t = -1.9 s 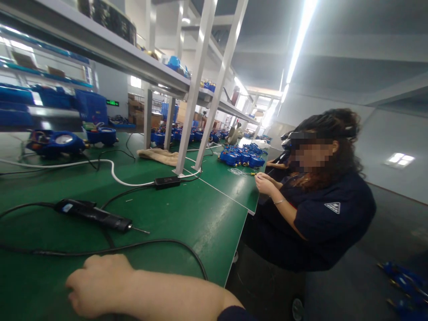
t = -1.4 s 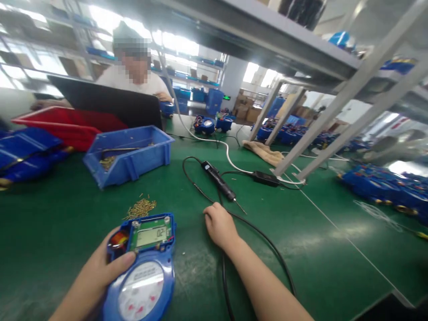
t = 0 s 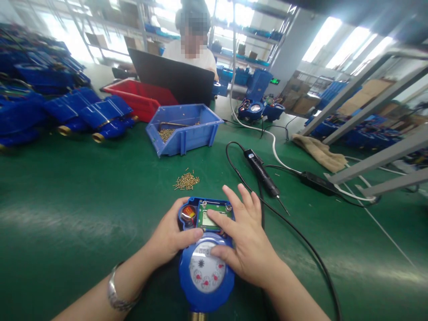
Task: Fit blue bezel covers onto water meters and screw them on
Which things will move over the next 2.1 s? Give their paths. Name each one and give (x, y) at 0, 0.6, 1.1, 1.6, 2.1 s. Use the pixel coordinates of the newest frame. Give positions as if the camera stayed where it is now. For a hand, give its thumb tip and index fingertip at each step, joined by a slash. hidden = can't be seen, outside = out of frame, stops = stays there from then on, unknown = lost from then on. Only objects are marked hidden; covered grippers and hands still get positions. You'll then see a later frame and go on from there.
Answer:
right hand: (207, 250)/(208, 213) (208, 249)/(206, 213) (249, 216)/(250, 223) (233, 246)/(226, 228) (221, 254)/(213, 213)

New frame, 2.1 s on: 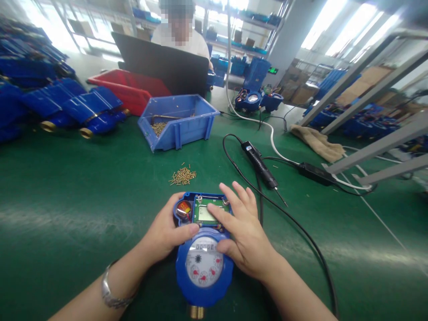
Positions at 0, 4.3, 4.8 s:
blue water meter with brass fittings: (204, 250) (203, 228) (203, 228)
blue bezel cover with clear window: hidden (374, 251) (356, 240)
right hand: (217, 250)/(209, 208) (387, 260)/(380, 254) (343, 246)/(346, 244)

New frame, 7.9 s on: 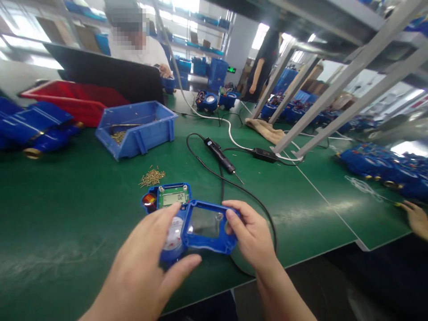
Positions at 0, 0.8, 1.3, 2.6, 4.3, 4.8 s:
blue water meter with brass fittings: (170, 214) (170, 214) (170, 214) (170, 214) (168, 223) (167, 223)
blue bezel cover with clear window: (210, 227) (201, 236) (195, 245) (179, 278) (164, 194) (159, 196)
left hand: (183, 249)/(171, 208) (191, 234)/(191, 210) (191, 226)/(189, 223) (168, 253)/(180, 259) (157, 220)/(158, 186) unknown
right hand: (227, 210)/(220, 204) (213, 218)/(205, 212) (208, 223)/(200, 218) (194, 248)/(185, 244) (169, 206)/(156, 176) (169, 207)/(154, 181)

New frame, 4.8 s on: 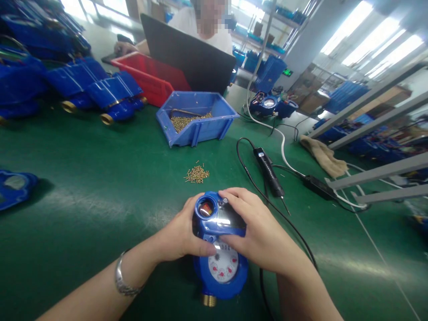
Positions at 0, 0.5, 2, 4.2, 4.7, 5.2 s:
blue water meter with brass fittings: (222, 251) (221, 252) (222, 266) (170, 231) stops
small brass screw: hidden hidden hidden hidden (204, 198) (191, 218)
right hand: (228, 233)/(218, 196) (225, 235)/(220, 197) (244, 291)/(253, 253) unknown

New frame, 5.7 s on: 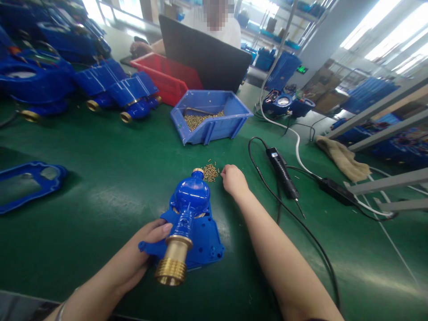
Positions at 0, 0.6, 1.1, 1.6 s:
blue water meter with brass fittings: (187, 225) (187, 222) (200, 231) (215, 240)
black electric screwdriver: (283, 173) (283, 173) (283, 173) (332, 154)
right hand: (219, 171)/(221, 171) (218, 254)/(222, 258) (270, 172)/(273, 165) (313, 163)/(328, 143)

